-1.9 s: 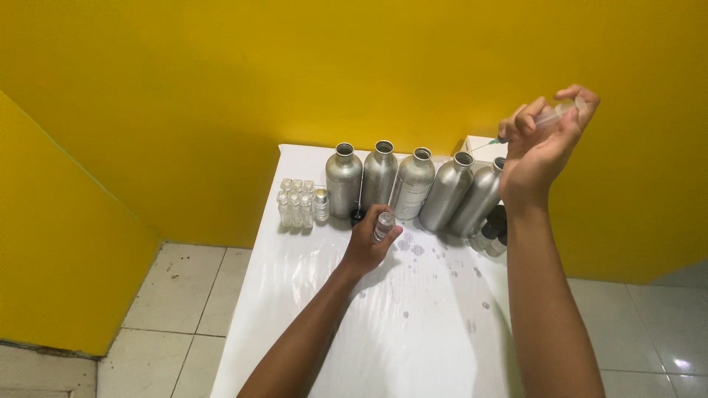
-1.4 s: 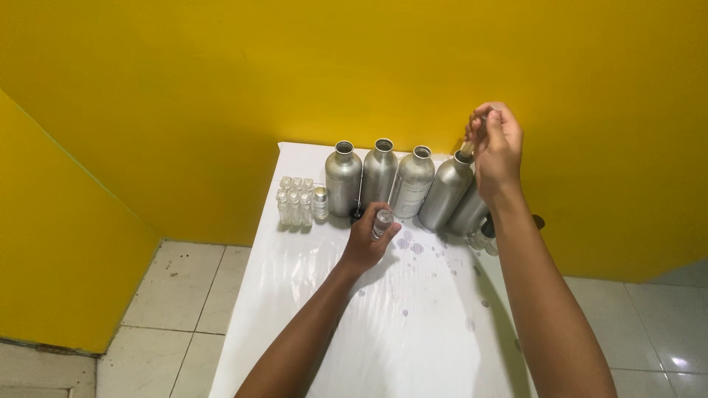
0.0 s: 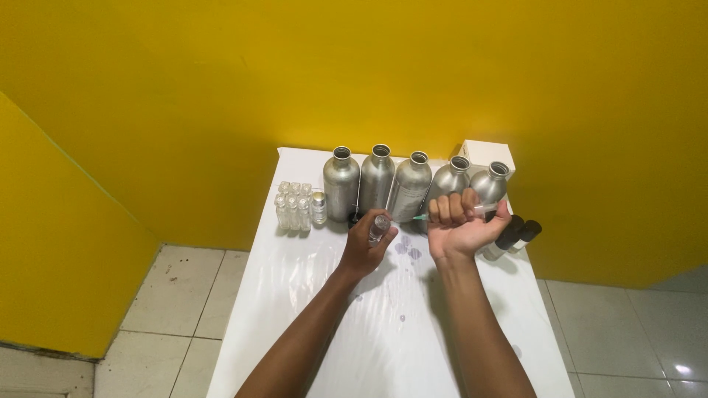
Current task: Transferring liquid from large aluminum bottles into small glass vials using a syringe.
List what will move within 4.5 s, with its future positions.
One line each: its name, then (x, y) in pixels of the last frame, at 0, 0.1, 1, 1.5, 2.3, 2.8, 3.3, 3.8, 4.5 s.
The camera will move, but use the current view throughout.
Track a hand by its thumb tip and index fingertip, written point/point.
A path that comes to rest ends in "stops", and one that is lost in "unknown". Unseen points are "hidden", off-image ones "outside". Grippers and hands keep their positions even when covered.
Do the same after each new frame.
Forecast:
plastic syringe with green needle hub: (459, 212) (457, 213) (448, 216) (461, 206) (476, 269) (462, 275) hidden hidden (463, 274)
small round glass bottle: (378, 229) (378, 230) (380, 231) (377, 226) (381, 223) (391, 232) (399, 242) stops
black bottle cap: (354, 220) (354, 220) (354, 220) (354, 220) (354, 220) (354, 220) (354, 220) (363, 220) (375, 220)
black spray pump with tube: (355, 212) (355, 212) (355, 212) (355, 212) (355, 212) (355, 212) (355, 212) (364, 216) (377, 220)
left hand: (396, 230)/(391, 223) (396, 230)/(390, 223) (396, 233)/(394, 225) (391, 226)/(389, 218) (392, 225)/(389, 212) (405, 241)/(400, 224) (407, 254)/(402, 234) (376, 224)/(363, 212) (376, 229)/(379, 209)
right hand: (508, 201)/(475, 218) (506, 203)/(471, 220) (492, 207)/(464, 222) (508, 200)/(475, 210) (480, 285)/(490, 280) (463, 288)/(472, 279) (408, 269)/(422, 259) (407, 267)/(417, 258) (397, 254)/(408, 236)

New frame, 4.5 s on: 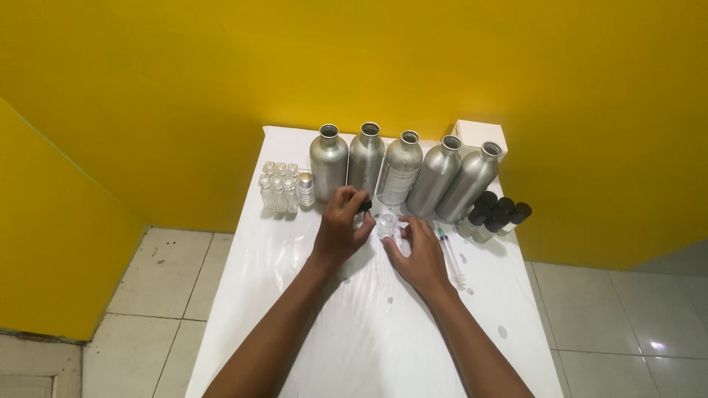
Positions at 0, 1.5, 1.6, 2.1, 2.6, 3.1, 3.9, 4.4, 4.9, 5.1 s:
small round glass bottle: (387, 227) (389, 227) (388, 227) (387, 228) (393, 232) (390, 233) (390, 236) (388, 234) (386, 244) (395, 244)
black bottle cap: (364, 206) (394, 204) (393, 203) (391, 201) (395, 214) (392, 215) (392, 217) (390, 211) (385, 212) (362, 197)
black spray pump with tube: (366, 206) (392, 212) (391, 211) (390, 210) hidden hidden hidden hidden (386, 223) (404, 227)
left hand: (366, 214)/(369, 194) (387, 214)/(398, 199) (386, 215)/(397, 199) (385, 211)/(395, 193) (395, 224)/(401, 214) (389, 220)/(390, 204) (397, 227)/(388, 198) (394, 219)/(379, 201) (375, 204)/(372, 192) (354, 194)/(353, 177)
right hand: (387, 240)/(399, 222) (384, 238)/(389, 221) (383, 238)/(389, 221) (383, 239)/(389, 221) (385, 240)/(389, 225) (385, 238)/(388, 222) (385, 240)/(389, 225) (383, 237)/(387, 223) (387, 237)/(374, 237) (387, 243)/(388, 228)

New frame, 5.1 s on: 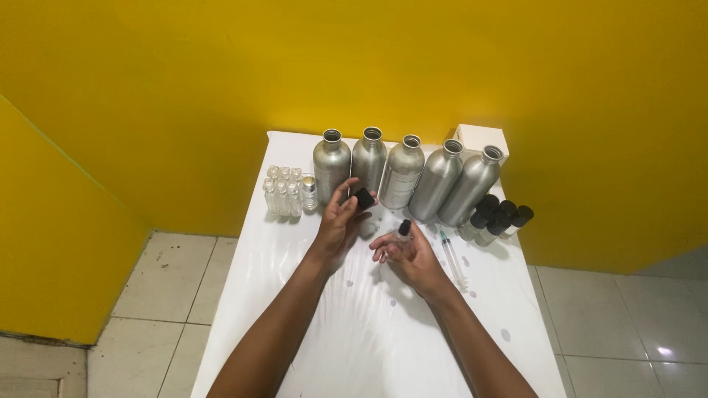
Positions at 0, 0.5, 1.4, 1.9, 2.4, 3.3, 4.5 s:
small round glass bottle: (396, 245) (427, 218) (427, 205) (424, 202) (413, 246) (409, 236) (505, 240)
black bottle cap: (363, 199) (375, 212) (387, 227) (387, 228) (379, 220) (412, 211) (519, 229)
black spray pump with tube: (405, 228) (446, 203) (447, 199) (444, 192) (400, 229) hidden hidden
left hand: (355, 196)/(355, 179) (372, 208)/(377, 199) (387, 226)/(392, 216) (389, 230)/(392, 217) (386, 222)/(381, 208) (362, 201)/(376, 200) (359, 202)/(369, 202)
right hand: (388, 244)/(389, 229) (425, 203)/(422, 203) (466, 191)/(430, 201) (465, 182)/(426, 194) (419, 199)/(398, 240) (405, 227)/(402, 219) (496, 249)/(518, 242)

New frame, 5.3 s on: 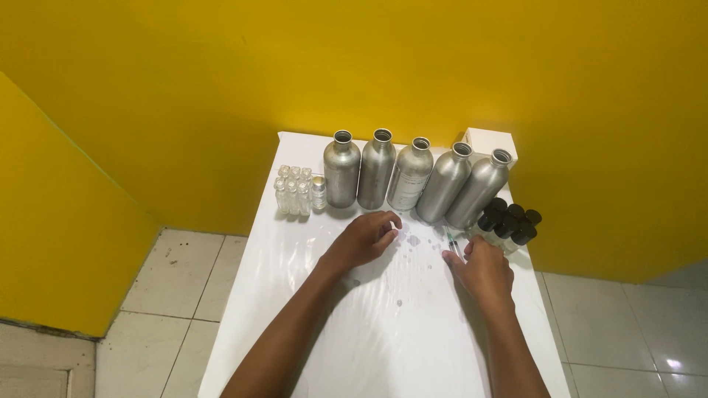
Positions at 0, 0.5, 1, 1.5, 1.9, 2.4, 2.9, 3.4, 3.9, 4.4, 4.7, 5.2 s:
clear rectangular glass vial: (281, 198) (284, 197) (265, 190) (339, 252) (340, 253) (380, 215) (380, 216) (380, 219) (375, 227) (383, 216) (378, 218) (377, 218)
small clear vial cap: (279, 184) (283, 182) (249, 177) (319, 201) (329, 199) (341, 197) hidden hidden hidden hidden hidden hidden
clear spray pump with tube: hidden hidden hidden (352, 267) (355, 265) (370, 234) (385, 204) (384, 207) (372, 212) (382, 205) (371, 207) (368, 207)
left hand: (391, 236)/(397, 230) (274, 194)/(276, 170) (258, 176)/(246, 170) (319, 203)/(327, 197) (318, 200)/(326, 194) (346, 200)/(346, 195) (358, 217)/(365, 208) (354, 218)/(354, 204) (377, 223)/(378, 203) (355, 218)/(349, 209) (360, 203)/(358, 192) (370, 205)/(365, 194)
right hand: (447, 255)/(466, 259) (446, 256)/(463, 259) (448, 254)/(464, 258) (416, 234)/(446, 207) (336, 270)/(351, 251) (368, 225)/(381, 209) (378, 220)/(378, 202) (374, 223)/(378, 204) (370, 230)/(376, 213) (378, 218)/(380, 205) (369, 224)/(373, 210) (370, 222)/(369, 209)

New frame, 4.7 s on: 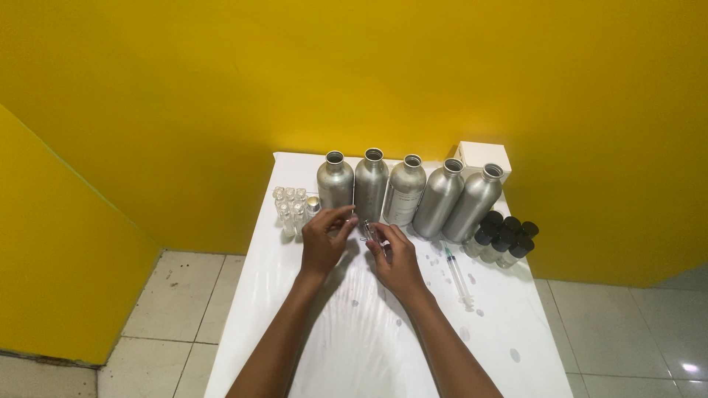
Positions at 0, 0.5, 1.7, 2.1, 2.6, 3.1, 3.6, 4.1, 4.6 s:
clear rectangular glass vial: (374, 234) (373, 235) (377, 231) (397, 228) (400, 226) (385, 231) (383, 228) (357, 223) (363, 232)
clear spray pump with tube: (366, 224) (363, 225) (361, 220) (337, 212) hidden hidden hidden hidden hidden
left hand: (355, 220)/(353, 209) (364, 222)/(359, 211) (360, 229)/(362, 204) (343, 214)/(335, 211) (358, 231)/(354, 231) (361, 211)/(348, 230) (378, 218)/(385, 214) (367, 218)/(361, 218) (364, 227)/(373, 222)
right hand: (365, 242)/(369, 227) (366, 240)/(365, 226) (368, 240)/(374, 221) (385, 229)/(393, 213) (387, 227)/(396, 212) (378, 231)/(381, 215) (375, 230)/(386, 216) (468, 248)/(456, 238) (469, 299)/(444, 284)

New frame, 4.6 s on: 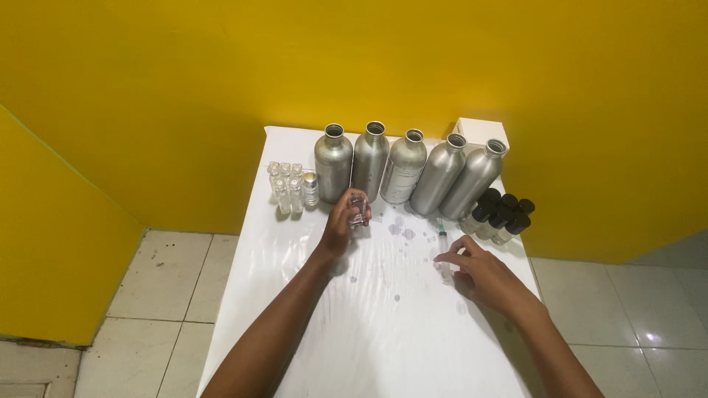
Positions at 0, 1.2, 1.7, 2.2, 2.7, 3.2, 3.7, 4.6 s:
plastic syringe with green needle hub: (449, 252) (535, 118) (513, 126) (511, 126) (509, 126) (514, 124) (524, 110) (447, 184)
left hand: (359, 205)/(367, 201) (352, 195)/(367, 204) (352, 195)/(367, 205) (353, 196)/(368, 206) (355, 196)/(368, 208) (355, 196)/(369, 208) (355, 201)/(368, 206) (381, 220)/(376, 210)
right hand: (462, 277)/(437, 263) (566, 90)/(545, 87) (534, 90)/(515, 97) (530, 89)/(516, 96) (528, 88)/(515, 98) (532, 87)/(521, 97) (548, 69)/(537, 81) (495, 169)/(460, 192)

